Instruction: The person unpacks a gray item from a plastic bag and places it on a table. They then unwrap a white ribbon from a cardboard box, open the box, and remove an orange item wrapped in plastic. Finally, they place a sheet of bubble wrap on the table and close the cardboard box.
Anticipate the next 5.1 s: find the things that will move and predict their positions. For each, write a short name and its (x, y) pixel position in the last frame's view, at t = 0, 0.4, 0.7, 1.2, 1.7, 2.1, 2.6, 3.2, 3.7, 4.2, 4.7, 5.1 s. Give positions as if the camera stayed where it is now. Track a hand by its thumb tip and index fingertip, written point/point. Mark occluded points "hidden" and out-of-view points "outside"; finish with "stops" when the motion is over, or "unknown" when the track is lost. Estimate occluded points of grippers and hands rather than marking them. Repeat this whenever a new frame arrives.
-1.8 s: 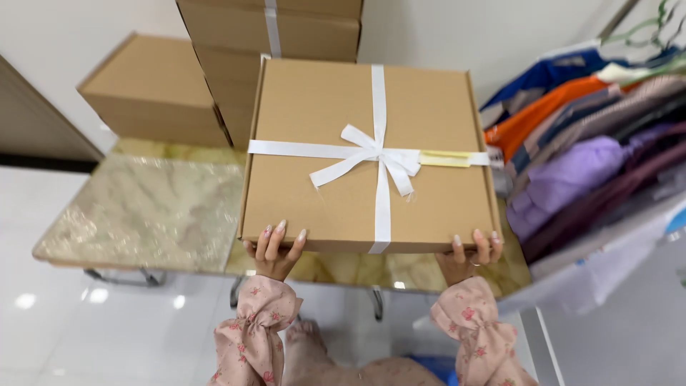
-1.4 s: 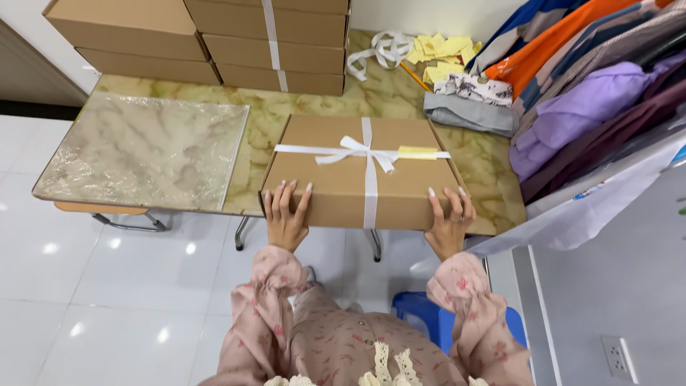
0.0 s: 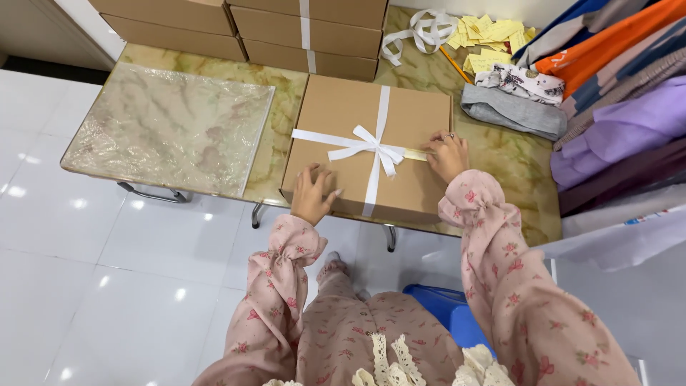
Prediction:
white ribbon: (376, 147) (378, 148) (377, 147) (392, 107) (392, 107) (392, 107) (392, 107) (392, 107) (392, 107) (393, 97) (383, 97) (364, 94)
yellow paper note: (417, 154) (450, 110) (467, 110) (477, 70) (486, 50) (487, 45) (494, 49) (484, 47) stops
left hand: (339, 192)/(329, 173) (353, 136)/(352, 127) (377, 107)/(378, 105) (390, 76)/(393, 76) (387, 70)/(390, 70) (397, 66)/(401, 66) (422, 77)/(425, 77) (389, 78)/(392, 78) (374, 102)/(373, 100) (386, 128)/(378, 121) (374, 132)/(372, 125) (318, 102)/(316, 106)
right hand: (428, 157)/(426, 149) (448, 117)/(455, 117) (464, 118)/(461, 121) (474, 77)/(481, 83) (490, 60)/(490, 56) (493, 46)/(496, 51) (500, 57)/(501, 50) (500, 62)/(505, 56) (451, 77)/(450, 71) (393, 139)/(404, 141) (470, 113)/(469, 118) (411, 127)/(414, 114)

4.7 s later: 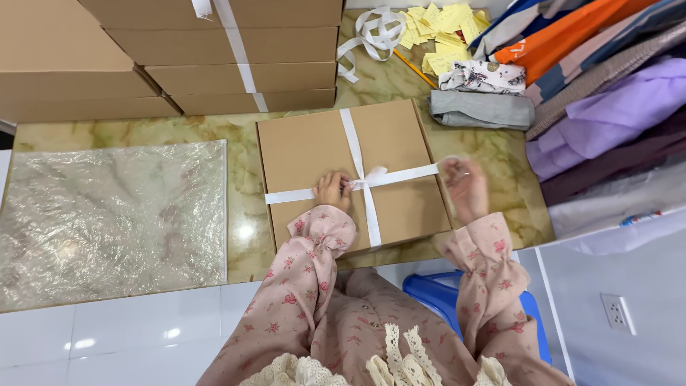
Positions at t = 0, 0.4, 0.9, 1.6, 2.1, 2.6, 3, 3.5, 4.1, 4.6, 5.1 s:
brown cardboard box: (353, 177) (353, 177) (353, 177) (353, 177) (353, 177) (353, 177) (353, 177) (353, 177) (358, 172) (346, 162) (334, 160)
white ribbon: (364, 183) (343, 191) (347, 191) (361, 195) (373, 202) (381, 208) (373, 259) (386, 262) (389, 266) (462, 216) (522, 189)
left hand: (350, 186)/(346, 180) (279, 177)/(277, 176) (366, 195)/(348, 196) (324, 178)/(320, 181) (298, 184)/(292, 195) (281, 193)/(271, 205) (295, 251)/(276, 256) (372, 245)/(372, 242) (339, 230)/(333, 236) (320, 200)/(318, 224) (305, 203)/(304, 230)
right hand: (458, 160)/(458, 166) (394, 183)/(394, 167) (373, 183)/(383, 177) (374, 166)/(378, 169) (429, 167)/(432, 171) (457, 164)/(463, 175) (444, 218)/(447, 212) (381, 237)/(377, 243) (372, 241)/(379, 247) (472, 197)/(465, 204) (542, 153)/(539, 150)

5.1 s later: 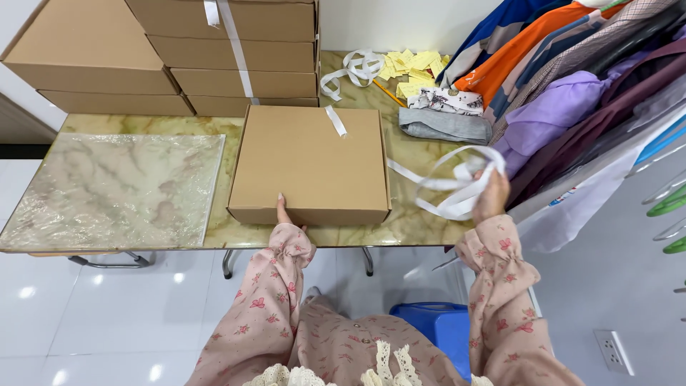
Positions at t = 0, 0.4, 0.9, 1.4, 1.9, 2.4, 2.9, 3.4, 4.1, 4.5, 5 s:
white ribbon: (461, 184) (429, 192) (409, 197) (482, 203) (488, 192) (415, 197) (395, 179) (387, 103) (380, 61) (366, 57) (367, 57)
left hand: (278, 191)/(280, 226) (301, 192)/(287, 212) (300, 208)/(305, 236) (384, 210)/(380, 195) (463, 233)/(454, 229) (409, 169)/(415, 170) (367, 158)/(371, 152) (368, 116)/(354, 97) (367, 71)/(365, 74) (363, 70)/(344, 63) (354, 92)/(351, 85)
right hand: (492, 167)/(490, 165) (431, 187)/(453, 169) (410, 215)/(419, 209) (503, 187)/(504, 193) (512, 180)/(507, 178) (411, 208)/(410, 198) (388, 175)/(388, 166) (383, 112)/(377, 107) (402, 68)/(410, 61) (380, 75)/(380, 49) (399, 85)/(395, 73)

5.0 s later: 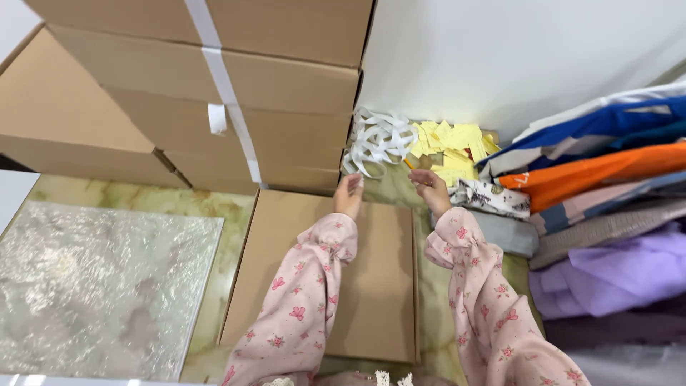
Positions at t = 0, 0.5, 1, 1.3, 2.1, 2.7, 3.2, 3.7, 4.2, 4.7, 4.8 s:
brown cardboard box: (324, 273) (324, 273) (330, 260) (332, 272) (336, 287) outside (315, 376) stops
clear plastic zip bag: hidden hidden hidden hidden hidden outside outside outside (323, 374) (331, 359) (331, 359)
rolled orange cloth: hidden hidden hidden hidden hidden (315, 382) (315, 382) (315, 382) (322, 372) (330, 359) (329, 360)
left hand: (362, 183)/(359, 174) (317, 219)/(313, 213) (236, 294)/(229, 299) (232, 311)/(238, 316) (245, 330)/(222, 336) (163, 269)/(150, 276) (191, 179)/(193, 173) (217, 287)/(239, 273) (265, 320)/(260, 318) (279, 341)/(258, 326) (279, 342)/(258, 329)
right hand: (415, 185)/(411, 169) (433, 216)/(435, 202) (417, 309)/(426, 295) (421, 327)/(419, 315) (407, 381)/outside (494, 285)/(481, 276) (494, 212)/(487, 210) (428, 309)/(438, 332) (376, 352)/(389, 325) (375, 348)/(400, 339) (375, 348)/(398, 336)

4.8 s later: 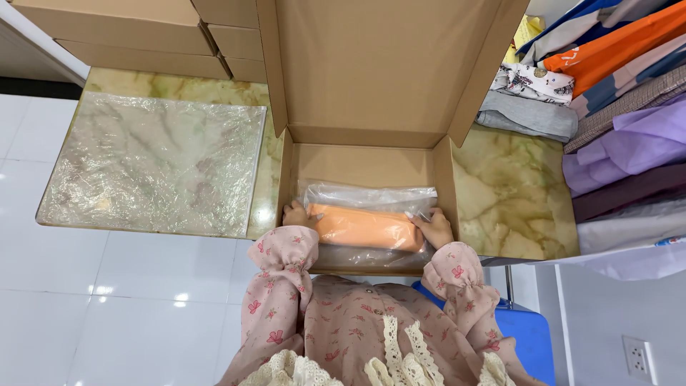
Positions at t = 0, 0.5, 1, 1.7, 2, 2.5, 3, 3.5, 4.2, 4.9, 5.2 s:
clear plastic zip bag: (368, 225) (364, 220) (376, 177) (381, 210) (384, 210) (377, 183) (372, 190) (359, 195) (360, 195) (363, 193) (377, 190)
rolled orange cloth: (366, 228) (365, 222) (375, 172) (373, 231) (375, 230) (376, 166) (359, 168) (350, 175) (356, 178) (356, 174) (367, 172)
left hand: (319, 217)/(298, 206) (325, 221)/(300, 217) (324, 182)/(308, 172) (343, 197)/(339, 190) (343, 189)/(341, 176) (342, 141)/(345, 135) (356, 189)/(349, 161) (314, 180)/(318, 176) (317, 180)/(317, 180) (287, 157)/(289, 160) (345, 158)/(339, 142)
right hand: (408, 216)/(429, 211) (410, 219)/(429, 215) (422, 186)/(440, 167) (430, 210)/(434, 202) (431, 207)/(435, 199) (432, 213)/(426, 188) (394, 161)/(402, 165) (377, 150)/(375, 163) (314, 184)/(320, 178) (463, 149)/(470, 149) (459, 155)/(465, 157)

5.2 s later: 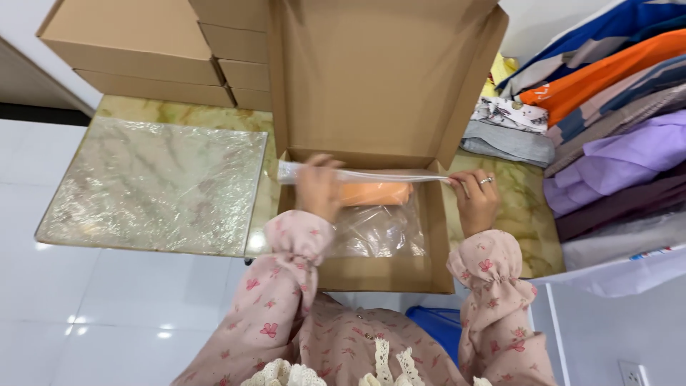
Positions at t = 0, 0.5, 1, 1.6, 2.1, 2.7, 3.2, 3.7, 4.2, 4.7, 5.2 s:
clear plastic zip bag: (372, 208) (369, 206) (367, 206) (374, 199) (389, 210) (390, 202) (368, 208) (373, 212) (366, 217) (368, 215) (365, 209)
rolled orange cloth: (362, 192) (361, 190) (361, 194) (359, 204) (369, 203) (470, 170) (508, 202) (518, 192) (495, 176) (495, 167) (492, 160)
left hand: (342, 180)/(336, 165) (396, 185)/(393, 185) (334, 184)/(343, 166) (335, 172)/(332, 156) (310, 178)/(301, 169) (310, 174)/(309, 184) (306, 193)/(301, 171) (341, 190)/(337, 186) (327, 200)/(327, 204) (329, 198)/(330, 202) (327, 193)/(329, 197)
right hand: (446, 177)/(451, 179) (450, 178)/(455, 180) (355, 184)/(348, 177) (368, 204)/(354, 190) (379, 190)/(371, 176) (460, 181)/(476, 164) (525, 191)/(512, 196) (536, 185)/(513, 190) (501, 167)/(491, 175) (492, 160)/(484, 172) (482, 160)/(488, 169)

